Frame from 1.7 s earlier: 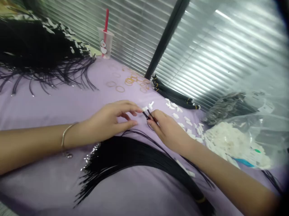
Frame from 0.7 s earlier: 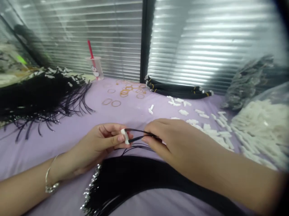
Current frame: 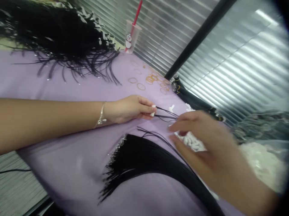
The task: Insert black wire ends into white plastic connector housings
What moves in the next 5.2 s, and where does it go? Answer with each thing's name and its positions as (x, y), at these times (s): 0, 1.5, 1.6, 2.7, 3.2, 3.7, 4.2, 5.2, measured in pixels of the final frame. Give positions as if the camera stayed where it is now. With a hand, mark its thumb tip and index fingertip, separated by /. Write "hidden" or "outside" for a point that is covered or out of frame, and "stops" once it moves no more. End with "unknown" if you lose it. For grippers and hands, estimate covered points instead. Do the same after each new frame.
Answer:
white plastic connector housing: (154, 110) (161, 131) (161, 131) (157, 132) (157, 134) (157, 119) (155, 117) (156, 123)
thin black wires with metal tips: (174, 146) (168, 131) (166, 132) (164, 133) (160, 133) (167, 119) (183, 130) (164, 124)
left hand: (159, 110)/(159, 111) (162, 134)/(167, 134) (163, 134)/(168, 133) (159, 135)/(163, 136) (159, 136)/(166, 136) (160, 120)/(164, 122) (160, 118)/(160, 118) (159, 125)/(158, 124)
right hand: (175, 135)/(172, 134) (173, 134)/(170, 140) (172, 134)/(170, 140) (169, 135)/(169, 144) (165, 134)/(163, 143) (175, 138)/(169, 124) (157, 143)/(153, 147) (172, 134)/(167, 125)

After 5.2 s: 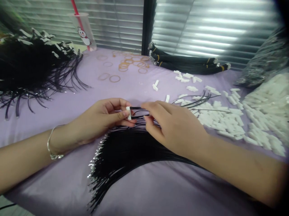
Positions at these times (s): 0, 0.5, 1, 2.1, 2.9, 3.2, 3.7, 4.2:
white plastic connector housing: (129, 113) (131, 119) (133, 121) (134, 118) (132, 117) stops
thin black wires with metal tips: (140, 109) (139, 114) (140, 117) (169, 113) (141, 112) (140, 112) (140, 113) (139, 115)
left hand: (133, 112)/(133, 112) (137, 120)/(138, 117) (136, 123)/(138, 120) (138, 117)/(140, 115) (137, 119)/(138, 115) (137, 119)/(138, 115) (135, 119)/(139, 118) (137, 120)/(140, 115)
right hand: (149, 116)/(142, 108) (147, 116)/(146, 122) (146, 116)/(147, 121) (126, 156)/(129, 161) (148, 113)/(149, 117) (148, 113)/(150, 119) (149, 114)/(150, 119) (145, 117)/(147, 122)

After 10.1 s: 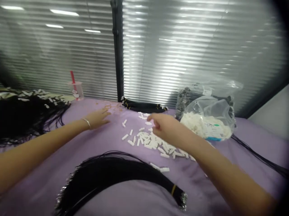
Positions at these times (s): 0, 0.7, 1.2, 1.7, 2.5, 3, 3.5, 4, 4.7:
white plastic connector housing: hidden hidden hidden hidden (156, 168) (156, 168) (135, 152) (125, 150) (121, 163)
large banded bundle of black wires: (122, 169) (122, 169) (146, 171) (185, 192) (157, 199) stops
right hand: (153, 128)/(147, 124) (146, 122)/(146, 119) (172, 187)/(169, 183) outside/(226, 198) (166, 172)/(163, 168) (154, 162)/(150, 159) (139, 150)/(137, 152) (131, 160)/(128, 163) (126, 185)/(126, 190)

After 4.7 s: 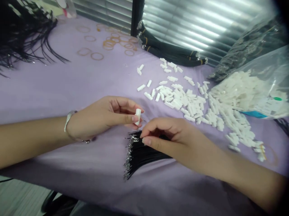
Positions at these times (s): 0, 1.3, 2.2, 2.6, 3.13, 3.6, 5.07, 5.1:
white plastic connector housing: (138, 116) (149, 116) (149, 125) (148, 126) stops
thin black wires with metal tips: hidden (155, 121) (154, 124) (154, 124) (153, 125) (151, 125) stops
left hand: (142, 121)/(144, 119) (152, 119)/(153, 117) (150, 128)/(153, 126) (150, 129)/(153, 126) stops
right hand: (144, 141)/(143, 145) (157, 121)/(156, 126) (157, 126)/(161, 131) (159, 126)/(162, 131) (156, 127)/(161, 133) (156, 126)/(157, 134) stops

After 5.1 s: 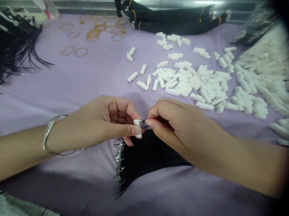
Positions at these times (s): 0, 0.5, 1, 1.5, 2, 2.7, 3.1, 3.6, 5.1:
white plastic connector housing: (138, 128) (139, 130) (132, 122) (132, 121) (134, 121) (136, 122) (136, 124) (137, 121) (133, 121)
thin black wires with metal tips: (144, 122) (144, 123) (153, 122) (152, 121) (148, 114) (148, 115) (148, 116) (147, 112) (144, 114)
thin black wires with metal tips: hidden hidden hidden (131, 172) (149, 128) (148, 128) (148, 128) (145, 128) (149, 126)
left hand: (142, 131)/(142, 128) (146, 138)/(144, 129) (136, 122)/(136, 120) (136, 121)/(136, 119) (140, 122)/(142, 125) (141, 125)/(143, 126) (141, 126)/(142, 125) (143, 122)/(144, 121) (138, 123)/(140, 121)
right hand: (152, 121)/(154, 132) (146, 120)/(150, 130) (134, 169)/(138, 172) (139, 160)/(138, 174) (155, 134)/(157, 144) (156, 136)/(159, 144) (157, 137)/(160, 147) (149, 138)/(145, 136) (162, 130)/(162, 137)

